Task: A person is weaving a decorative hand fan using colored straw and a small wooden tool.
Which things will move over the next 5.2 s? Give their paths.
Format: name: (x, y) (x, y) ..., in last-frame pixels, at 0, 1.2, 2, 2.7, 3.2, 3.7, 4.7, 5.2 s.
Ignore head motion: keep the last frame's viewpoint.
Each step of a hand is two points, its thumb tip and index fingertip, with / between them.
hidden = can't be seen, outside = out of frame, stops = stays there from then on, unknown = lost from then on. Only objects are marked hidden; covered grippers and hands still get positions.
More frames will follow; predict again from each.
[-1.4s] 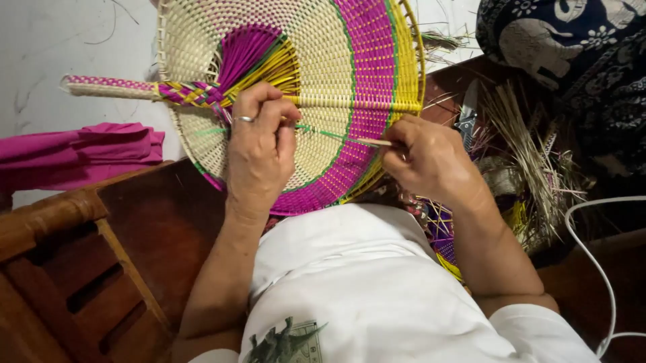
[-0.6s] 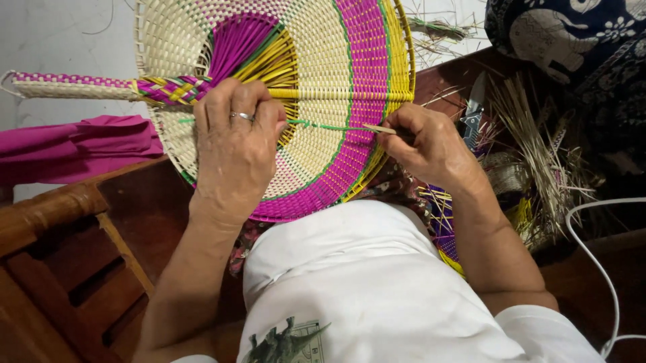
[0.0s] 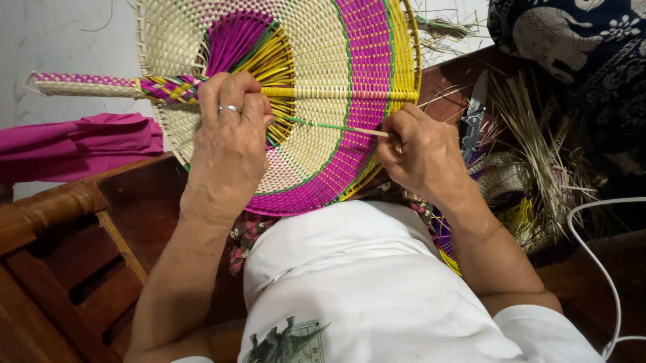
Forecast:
small pointed wooden tool: (378, 133) (381, 127) (403, 180) (347, 131) (346, 130) (346, 131) (336, 129) (341, 133)
thin green straw strand: (295, 119) (299, 121) (326, 131) (282, 137) (281, 132) (282, 135) (276, 130) (280, 134)
left hand: (270, 108)/(259, 116) (266, 116)/(260, 116) (335, 125)/(322, 130) (303, 119)/(313, 120) (302, 119)/(312, 113) (302, 119)/(317, 115) (304, 120)/(311, 114) (300, 122)/(311, 117)
right hand: (385, 141)/(392, 141) (393, 132)/(391, 136) (396, 178)/(399, 184) (357, 134)/(352, 132) (359, 132)/(356, 130) (360, 134)/(356, 130) (345, 128)/(342, 129) (352, 132)/(351, 133)

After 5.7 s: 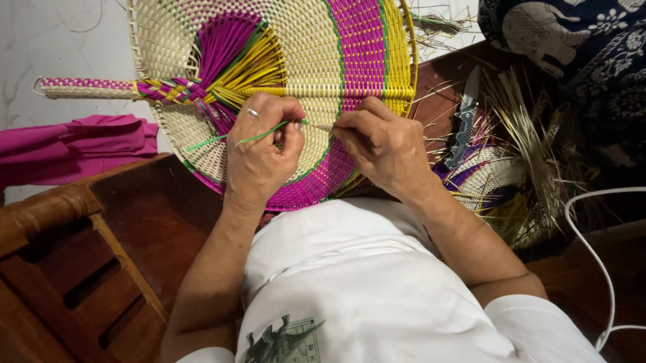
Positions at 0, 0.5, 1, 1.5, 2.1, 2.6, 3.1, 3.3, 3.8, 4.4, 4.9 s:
thin green straw strand: (270, 132) (274, 132) (198, 143) (205, 142) (302, 120) (299, 117) (298, 119) (298, 118) (299, 119) (302, 119) (200, 139)
left hand: (293, 119)/(301, 114) (292, 121)/(304, 115) (315, 128)/(322, 128) (321, 130)/(319, 129) (299, 121)/(287, 124) (298, 120)/(283, 123) (297, 123)/(282, 127) (297, 123)/(283, 127) (297, 122)/(285, 128) (300, 121)/(289, 126) (309, 121)/(295, 125)

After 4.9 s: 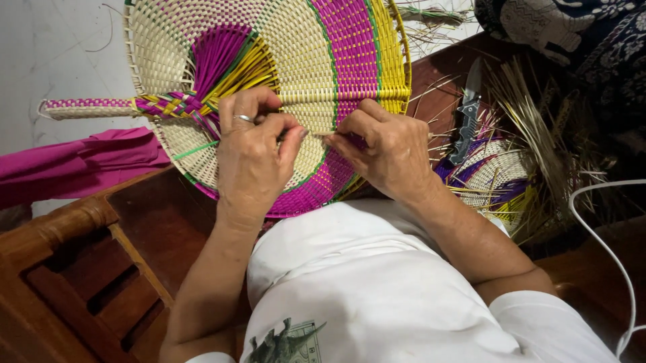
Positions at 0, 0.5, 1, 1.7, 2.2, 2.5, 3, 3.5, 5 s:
small pointed wooden tool: (326, 133) (334, 136) (312, 131) (373, 124) (374, 134) (395, 133) (350, 148) (337, 132) (329, 133)
thin green straw strand: (198, 149) (308, 132) (197, 145) (318, 128) (316, 129) (320, 131) (288, 137) stops
left hand: (304, 126)/(290, 130) (303, 127)/(291, 131) (306, 126)/(298, 129) (305, 133)/(298, 129) (292, 127)/(293, 121) (288, 128)/(293, 128) (306, 127)/(298, 124) stops
right hand: (331, 136)/(345, 134) (334, 137)/(341, 130) (322, 137)/(325, 130) (383, 136)/(388, 127) (391, 147)/(392, 136) (399, 152)/(392, 147) (344, 162)/(355, 138) (348, 135)/(350, 128) (338, 135)/(335, 133)

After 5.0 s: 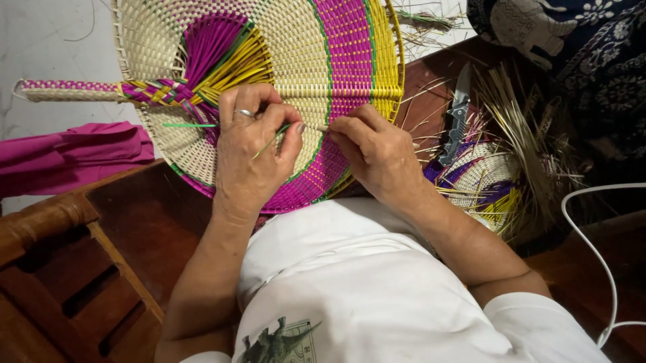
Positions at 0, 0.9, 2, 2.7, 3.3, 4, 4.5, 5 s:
thin green straw strand: (280, 132) (196, 126) (295, 123) (293, 123) (278, 126) (297, 124) stops
left hand: (301, 123)/(292, 123) (322, 134)/(321, 129) (296, 124)/(281, 129) (293, 125)/(279, 128) (289, 121)/(284, 128) (287, 120)/(282, 128) (290, 119)/(285, 125) (293, 123)/(286, 130)
right hand: (334, 131)/(332, 129) (340, 131)/(336, 126) (339, 135)/(337, 126) (334, 134)/(339, 132) (333, 130)/(350, 134) (334, 128)/(354, 135) stops

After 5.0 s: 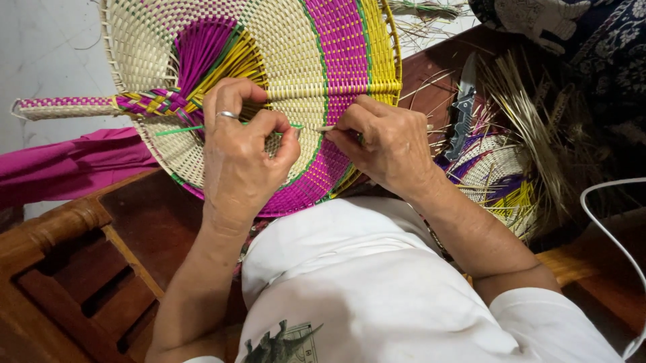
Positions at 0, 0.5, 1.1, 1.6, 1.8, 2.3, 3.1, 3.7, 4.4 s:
thin green straw strand: (293, 125) (295, 127) (278, 126) (190, 126) (187, 131) (188, 131) (187, 128) (200, 129) (294, 123)
left hand: (288, 124)/(280, 132) (285, 122)/(281, 130) (291, 114)/(282, 124) (293, 121)/(285, 123) (301, 129)/(294, 130) (292, 115)/(281, 123) (294, 117)/(285, 120) (317, 135)/(306, 131) (298, 128)/(288, 131)
right hand: (329, 125)/(353, 132) (332, 127)/(353, 134) (328, 129)/(336, 122) (326, 130)/(330, 125) (315, 145)/(318, 122) (327, 129)/(330, 125) (324, 131)/(324, 126) (331, 133)/(318, 132) (337, 135)/(333, 133)

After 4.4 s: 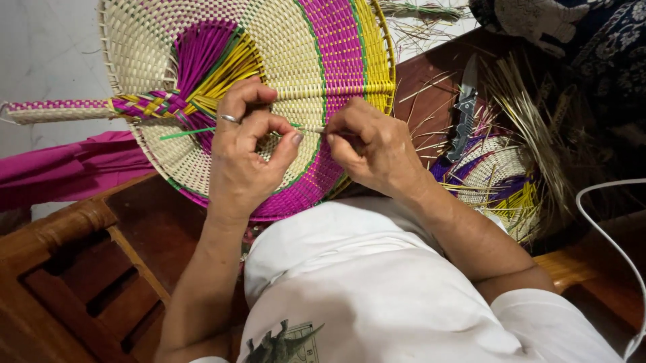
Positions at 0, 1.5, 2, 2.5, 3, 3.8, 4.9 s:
thin green straw strand: (293, 125) (293, 124) (292, 125) (294, 125) (294, 125) (296, 126) (188, 130)
right hand: (336, 137)/(332, 135) (326, 134)/(336, 135) (328, 133)/(338, 135) (327, 134)/(339, 135) (328, 134)/(339, 136) (327, 136)/(338, 134) (334, 132)/(342, 127)

